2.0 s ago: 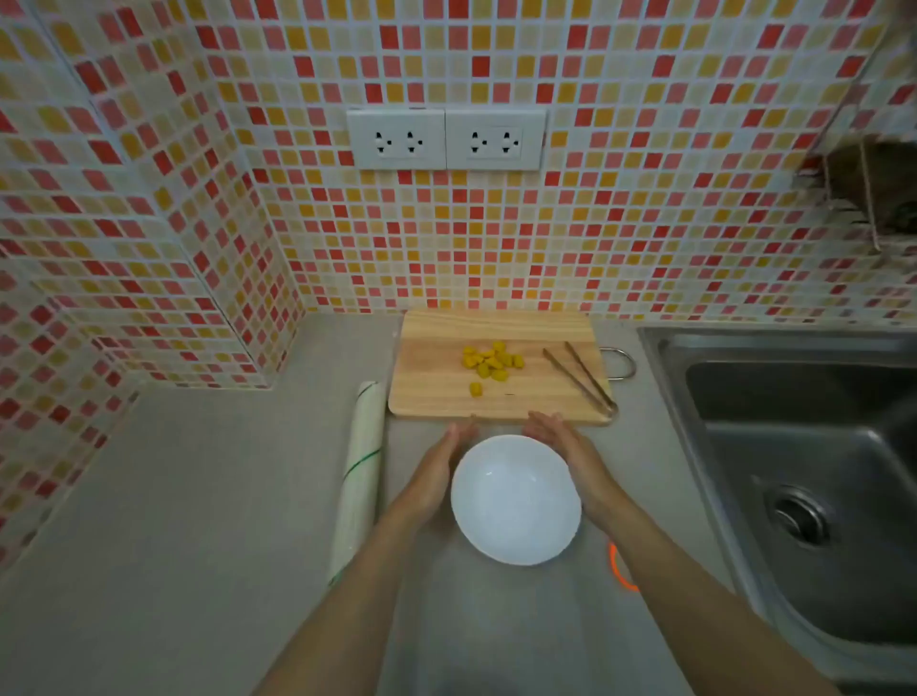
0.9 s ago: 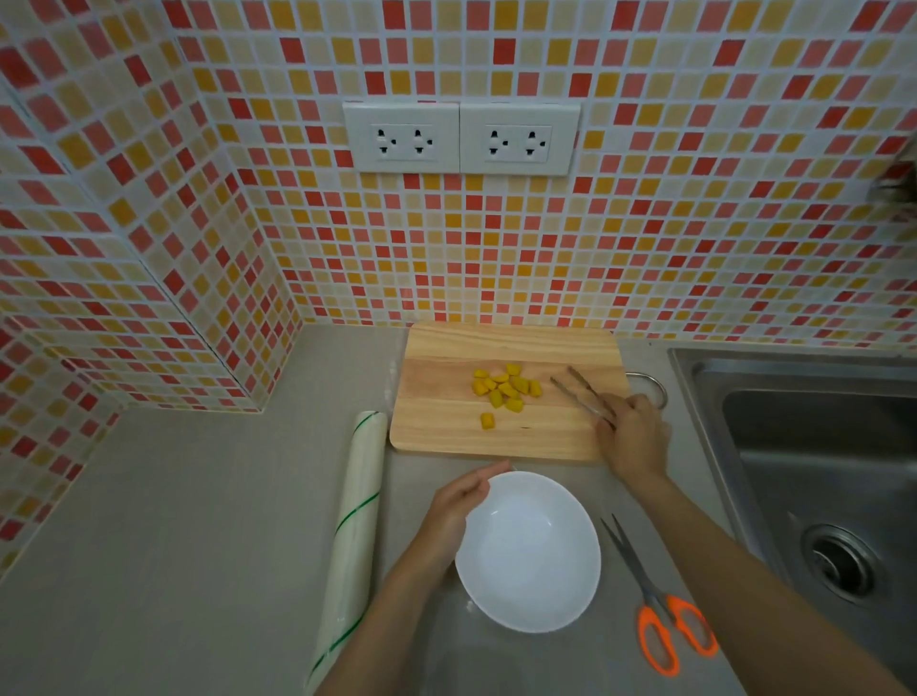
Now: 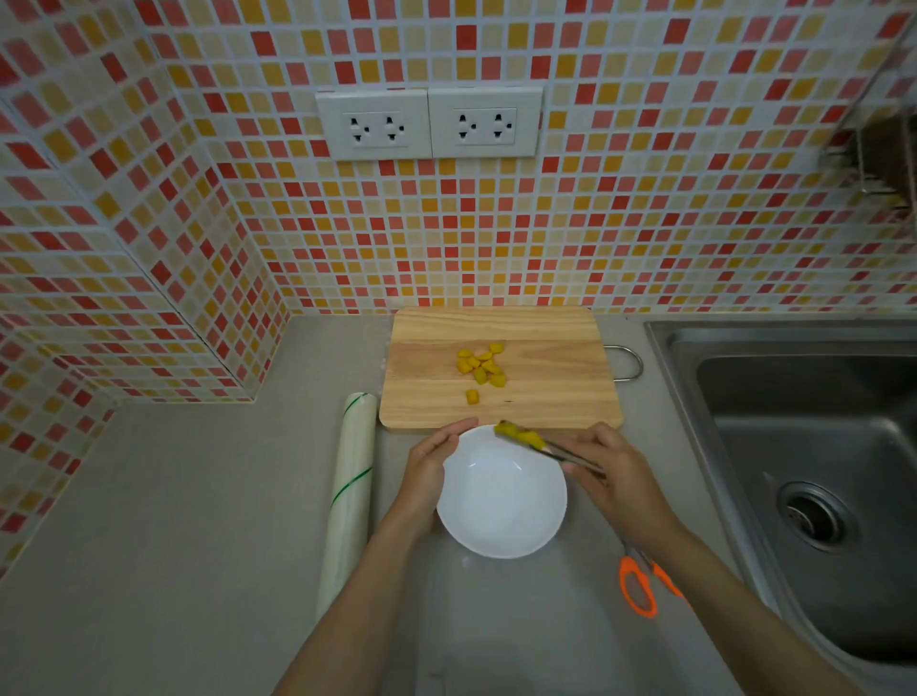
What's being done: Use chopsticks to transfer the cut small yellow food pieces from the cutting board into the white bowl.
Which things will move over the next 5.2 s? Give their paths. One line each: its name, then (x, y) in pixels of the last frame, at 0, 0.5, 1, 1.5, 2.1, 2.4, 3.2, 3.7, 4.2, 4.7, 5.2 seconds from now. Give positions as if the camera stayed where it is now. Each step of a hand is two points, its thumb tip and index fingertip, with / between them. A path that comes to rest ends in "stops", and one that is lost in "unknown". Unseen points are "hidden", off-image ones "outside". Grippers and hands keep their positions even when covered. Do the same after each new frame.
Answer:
metal tongs: (555, 451) (543, 397) (528, 392) (532, 446) (504, 396) (511, 399) (528, 401) (533, 410) (522, 377) (516, 370) (537, 465)
small yellow food piece: (509, 429) (463, 501) stops
small yellow food piece: (532, 438) (497, 520) stops
small yellow food piece: hidden hidden (493, 373) (475, 461) (478, 485) stops
small yellow food piece: hidden hidden (506, 378) (502, 446) (508, 491) (508, 491) (508, 491) (508, 491) (508, 491) (508, 491) hidden
small yellow food piece: (473, 396) (473, 396) (473, 396) (473, 396) (473, 396) (482, 398) (515, 399) (513, 402) (483, 461) stops
right hand: (564, 463)/(549, 427) (545, 421)/(544, 396) (540, 403)/(526, 390) (551, 461)/(536, 431) (512, 406)/(505, 382) (525, 402)/(507, 393) (537, 415)/(528, 396) (547, 428)/(535, 402) (528, 395)/(526, 366) (526, 382)/(517, 368) (557, 479)/(535, 441)

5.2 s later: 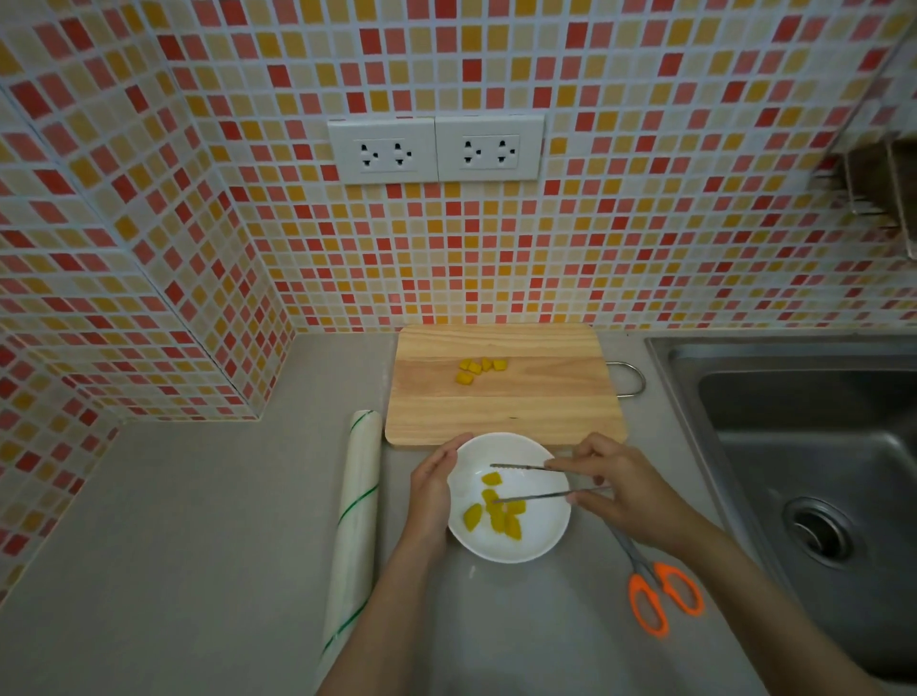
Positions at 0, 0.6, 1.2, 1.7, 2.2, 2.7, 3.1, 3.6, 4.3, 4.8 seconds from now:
metal tongs: (545, 481) (531, 371) (528, 391) (565, 442) (493, 375) (504, 384) (549, 473) (527, 402) (485, 375) (565, 477)
small yellow food piece: (500, 364) (500, 364) (505, 381) (525, 493) (525, 493) (525, 493) (525, 493) hidden hidden hidden
small yellow food piece: hidden hidden hidden hidden hidden (455, 368) (455, 368) (455, 368) (452, 366) (515, 468)
right hand: (565, 495)/(543, 457) (536, 379)/(534, 366) (541, 404)/(534, 388) (574, 461)/(565, 426) (502, 384)/(498, 367) (518, 396)/(507, 379) (567, 487)/(546, 456) (534, 415)/(527, 386) (500, 380)/(489, 371) (584, 484)/(563, 462)

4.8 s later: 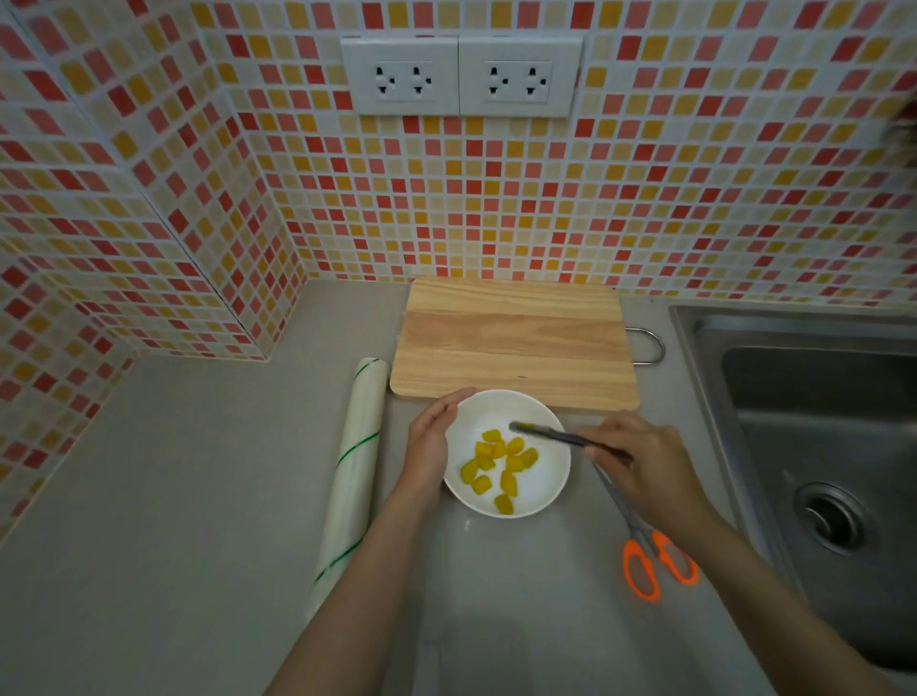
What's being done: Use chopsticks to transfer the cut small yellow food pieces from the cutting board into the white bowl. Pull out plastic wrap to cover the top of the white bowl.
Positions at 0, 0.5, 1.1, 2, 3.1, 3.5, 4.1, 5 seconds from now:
metal tongs: (567, 438) (588, 377) (574, 372) (584, 379) stops
plastic wrap roll with green stripes: (351, 472) (351, 472) (351, 472) (348, 479) (446, 422) (454, 437) (436, 437) (437, 469)
clear plastic wrap sheet: hidden hidden hidden hidden (482, 450) (496, 467) (489, 440) (517, 467)
small yellow food piece: (517, 426) (524, 494) (524, 494) (524, 494) hidden hidden hidden hidden
left hand: (457, 410)/(478, 395) (458, 403)/(478, 395) (321, 418)/(336, 396) (327, 459)/(338, 420) (463, 395)/(452, 330) (495, 426)/(467, 328) (436, 385)/(446, 329) (460, 390)/(458, 339)
right hand: (587, 447)/(567, 424) (594, 401)/(598, 373) (580, 393)/(593, 375) (365, 433)/(357, 443) (522, 350)/(514, 361) (539, 360)/(522, 365) (539, 339)/(523, 370) (618, 349)/(589, 373)

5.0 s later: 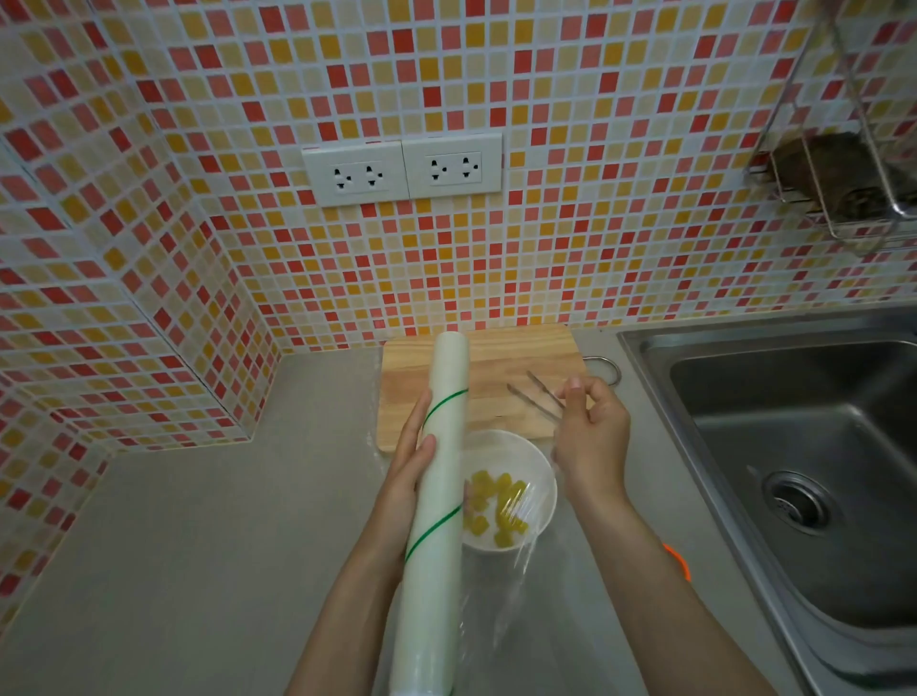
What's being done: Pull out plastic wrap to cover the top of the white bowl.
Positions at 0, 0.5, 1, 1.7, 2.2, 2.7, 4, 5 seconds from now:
white bowl: (497, 491) (497, 491) (497, 491) (497, 491) (497, 491) (497, 491) (501, 495) (479, 484)
plastic wrap roll with green stripes: (437, 509) (435, 513) (402, 510) (414, 522) (413, 523) (416, 524) (418, 537) (408, 535)
clear plastic wrap sheet: (509, 495) (517, 494) (494, 497) (496, 509) (496, 514) (498, 514) (501, 509) (475, 501)
left hand: (448, 431)/(438, 387) (464, 462)/(447, 403) (414, 451)/(423, 417) (426, 467)/(430, 431) (429, 467)/(432, 431) (431, 469)/(434, 433) (430, 478)/(430, 442) (415, 472)/(411, 439)
right hand: (577, 375)/(556, 399) (590, 403)/(574, 414) (569, 421)/(559, 431) (557, 446)/(544, 416) (532, 460)/(535, 477) (532, 462)/(543, 467) (572, 468)/(562, 454) (472, 533)/(497, 415)

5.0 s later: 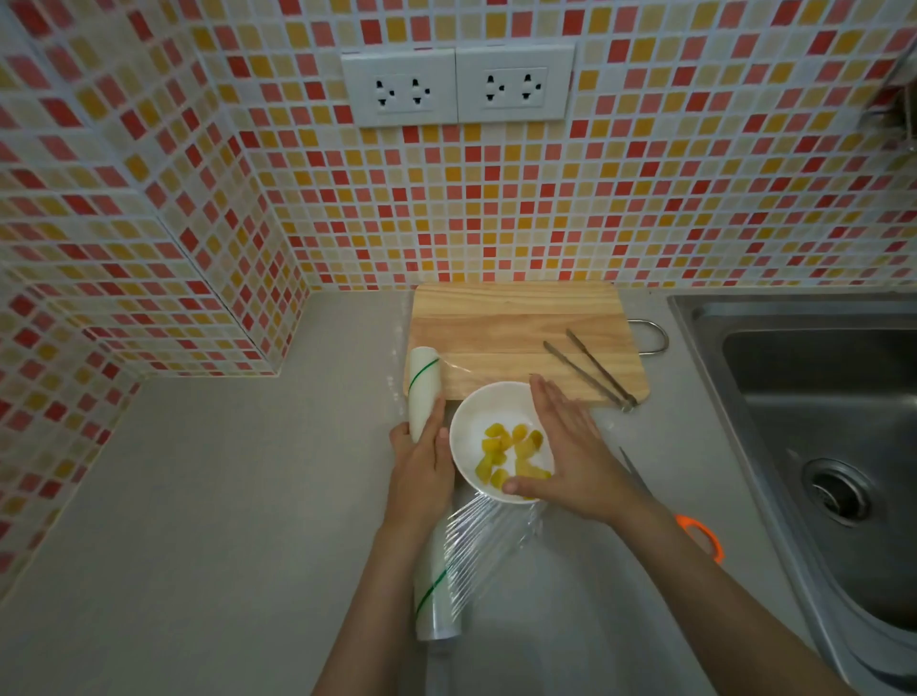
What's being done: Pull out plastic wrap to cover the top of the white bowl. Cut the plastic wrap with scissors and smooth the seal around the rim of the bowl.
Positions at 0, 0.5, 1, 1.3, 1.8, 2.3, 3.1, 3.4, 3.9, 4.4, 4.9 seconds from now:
plastic wrap roll with green stripes: (431, 485) (410, 474) (396, 473) (388, 474) (394, 475) (391, 478) (385, 481) (388, 479) (387, 480) (385, 479) (374, 479)
orange-handled scissors: (668, 517) (668, 517) (668, 517) (668, 517) (663, 518) (681, 584) (418, 632) (422, 603) (405, 576) (394, 549) (373, 517)
clear plastic wrap sheet: (502, 459) (495, 454) (493, 453) (491, 455) (476, 468) stops
left hand: (442, 424)/(440, 390) (428, 431)/(408, 385) (419, 430)/(385, 379) (396, 425)/(380, 385) (399, 430)/(384, 392) (398, 426)/(383, 389) (396, 426)/(378, 392) (390, 429)/(377, 395) (389, 431)/(376, 395) (385, 429)/(373, 395) (374, 429)/(360, 392)
right hand: (501, 492)/(534, 373) (503, 517)/(538, 376) (504, 512)/(539, 376) (504, 513)/(536, 378) (669, 528)/(686, 517) (683, 606)/(671, 585) (394, 642)/(441, 616) (403, 613)/(443, 610) (392, 564)/(424, 583) (386, 520)/(420, 563) (374, 473)/(405, 521)

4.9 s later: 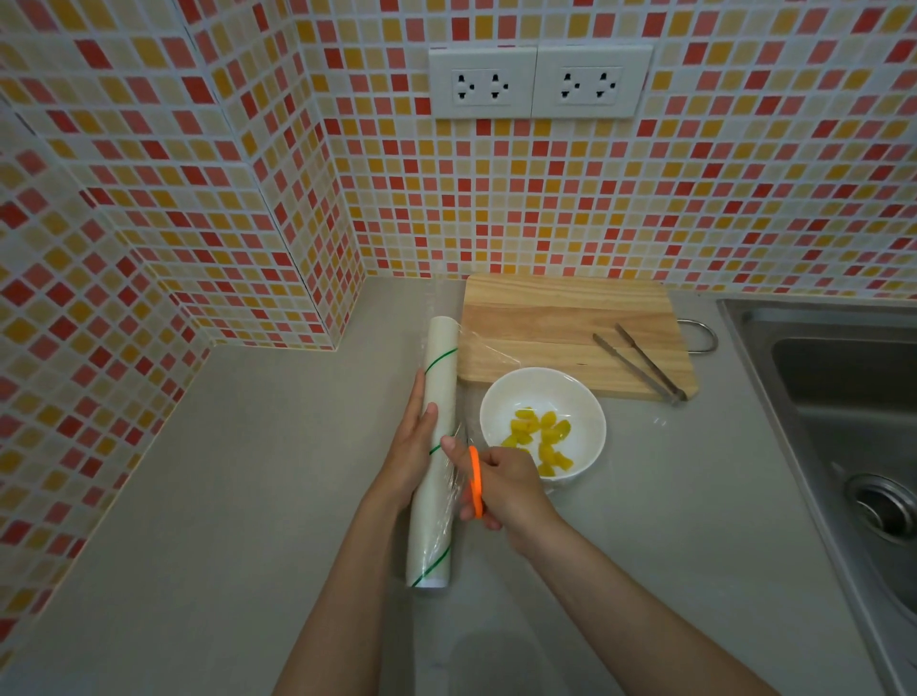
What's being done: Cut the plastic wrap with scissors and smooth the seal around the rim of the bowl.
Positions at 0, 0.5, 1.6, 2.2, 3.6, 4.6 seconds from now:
white bowl: (543, 425) (543, 425) (543, 425) (543, 425) (538, 415) (552, 444)
plastic wrap roll with green stripes: (434, 446) (431, 446) (419, 452) (402, 470) stops
orange-handled scissors: (473, 455) (466, 424) (461, 361) (457, 340) (678, 475) (689, 466)
clear plastic wrap sheet: (539, 426) (539, 426) (539, 426) (539, 426) (544, 422) (561, 437)
left hand: (434, 401)/(421, 367) (431, 401)/(419, 368) (420, 399)/(407, 362) (401, 419)/(392, 381) (478, 389)/(446, 376) (506, 378)/(505, 370)
right hand: (442, 436)/(469, 483) (433, 400)/(453, 445) (437, 331)/(448, 373) (429, 314)/(443, 358) (690, 485)/(692, 480) (596, 382)/(580, 364)

